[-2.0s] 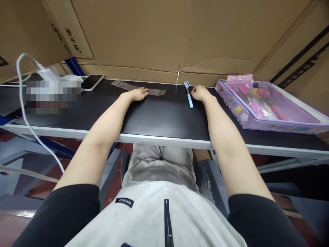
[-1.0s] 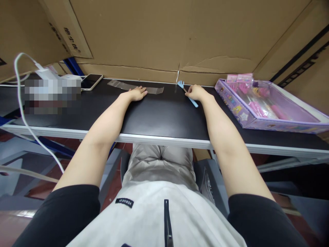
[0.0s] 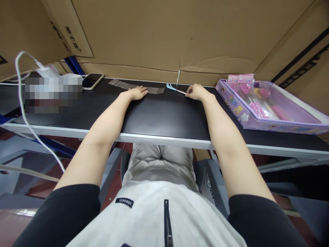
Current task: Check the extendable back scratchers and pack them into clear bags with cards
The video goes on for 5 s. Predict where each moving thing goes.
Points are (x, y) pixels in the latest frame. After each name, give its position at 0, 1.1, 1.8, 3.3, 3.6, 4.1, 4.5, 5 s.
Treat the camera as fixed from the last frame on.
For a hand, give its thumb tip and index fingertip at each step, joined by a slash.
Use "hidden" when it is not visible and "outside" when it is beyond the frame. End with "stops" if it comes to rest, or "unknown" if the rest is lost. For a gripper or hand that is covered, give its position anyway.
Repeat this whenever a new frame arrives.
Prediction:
blue extendable back scratcher: (184, 93) (180, 86) (173, 94) (172, 94) (172, 95) (171, 93) stops
left hand: (146, 91)/(145, 88) (144, 89)/(143, 88) (149, 92)/(145, 90) (147, 96)/(147, 95) (146, 96)/(147, 95) (149, 96)/(148, 92) (147, 96)/(147, 94) (148, 93)/(147, 91)
right hand: (186, 96)/(185, 95) (186, 90)/(186, 89) (179, 98)/(181, 97) (180, 100)/(179, 97) (181, 99)/(179, 97) (176, 97)/(177, 94) stops

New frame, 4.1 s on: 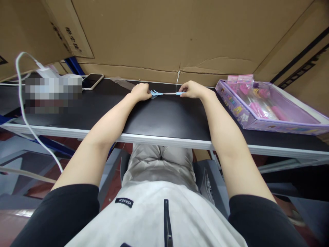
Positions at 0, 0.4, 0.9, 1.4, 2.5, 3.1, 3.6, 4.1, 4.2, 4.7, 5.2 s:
blue extendable back scratcher: (171, 93) (170, 93) (170, 93) (166, 93) (167, 91) (163, 90) (159, 89) (157, 89) (156, 89) (155, 89) (152, 88)
left hand: (149, 96)/(148, 93) (147, 96)/(147, 94) (148, 93)/(147, 91) (149, 93)/(148, 90) (144, 93)/(147, 86) (150, 92)/(153, 90) (152, 91)/(156, 91) (150, 90)/(153, 90) (151, 90)/(155, 90) (153, 90)/(156, 91) (154, 91)/(158, 90)
right hand: (176, 97)/(177, 95) (176, 98)/(177, 95) (175, 97)/(176, 94) (174, 97)/(172, 94) (173, 95)/(176, 93) (170, 94)/(173, 92) (168, 95)/(171, 93) (170, 95)/(174, 93) (169, 94)/(173, 93) (168, 93)/(170, 92) (164, 95)/(169, 91)

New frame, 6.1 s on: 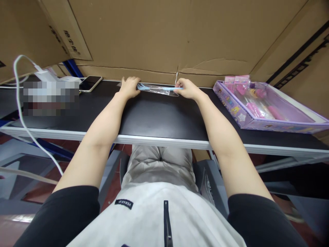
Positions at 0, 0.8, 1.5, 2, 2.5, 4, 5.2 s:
blue extendable back scratcher: (161, 89) (162, 89) (161, 89) (159, 89) (155, 90) (152, 91) (160, 97)
clear plastic bag: (148, 88) (148, 88) (148, 88) (150, 89) (150, 90) (149, 91) (159, 96)
left hand: (139, 90)/(143, 82) (141, 90)/(144, 87) (139, 90)/(142, 87) (142, 91)/(145, 89) (141, 91)/(144, 89) (141, 91)/(144, 90) (152, 94)/(156, 93)
right hand: (168, 93)/(172, 88) (170, 92)/(173, 89) (170, 94)/(176, 92) (169, 95)/(174, 93) (171, 96)/(179, 93) (167, 98)/(174, 94) (160, 98)/(165, 101)

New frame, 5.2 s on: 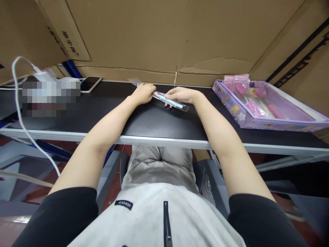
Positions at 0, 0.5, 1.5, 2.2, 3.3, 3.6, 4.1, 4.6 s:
blue extendable back scratcher: (159, 97) (158, 97) (162, 98) (167, 94) (158, 92) (155, 92) (151, 92) (147, 92)
clear plastic bag: (158, 96) (158, 97) (162, 99) (167, 94) (158, 92) (154, 92) (152, 92) (149, 92)
left hand: (151, 94)/(155, 93) (150, 95)/(155, 92) (150, 95)/(153, 88) (155, 95)/(158, 91) (140, 93)/(142, 93) (136, 92)/(140, 92) (134, 92)/(138, 92) (132, 93)/(136, 91)
right hand: (160, 98)/(164, 101) (161, 98)/(160, 94) (160, 97)/(161, 96) (157, 98)/(159, 95) (184, 90)/(182, 88) (184, 94)/(180, 92) (182, 92)/(180, 90) (184, 92)/(182, 89)

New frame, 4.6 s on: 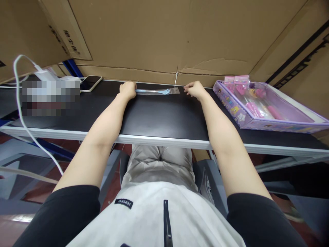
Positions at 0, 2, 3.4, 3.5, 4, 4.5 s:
left hand: (132, 93)/(136, 90) (144, 93)/(145, 90) stops
right hand: (185, 92)/(182, 89) (196, 98)/(198, 95) stops

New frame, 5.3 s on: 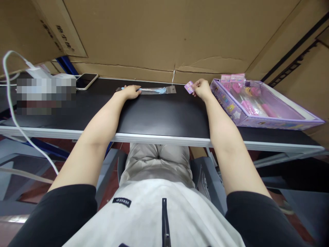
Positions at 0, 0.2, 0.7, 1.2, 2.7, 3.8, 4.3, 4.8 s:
small pink card: (190, 87) (186, 81) (176, 86) (175, 87) stops
left hand: (141, 90)/(141, 87) (140, 90)/(141, 87) (140, 90)/(141, 87) (139, 88)/(140, 83) (163, 96)/(170, 88) (163, 95)/(172, 92) (166, 97)/(168, 88) (168, 100)/(171, 87)
right hand: (189, 86)/(191, 86) (181, 82)/(187, 83) (174, 86)/(177, 86) (174, 88)/(175, 87) (173, 87)/(173, 86) (174, 86)/(176, 85) stops

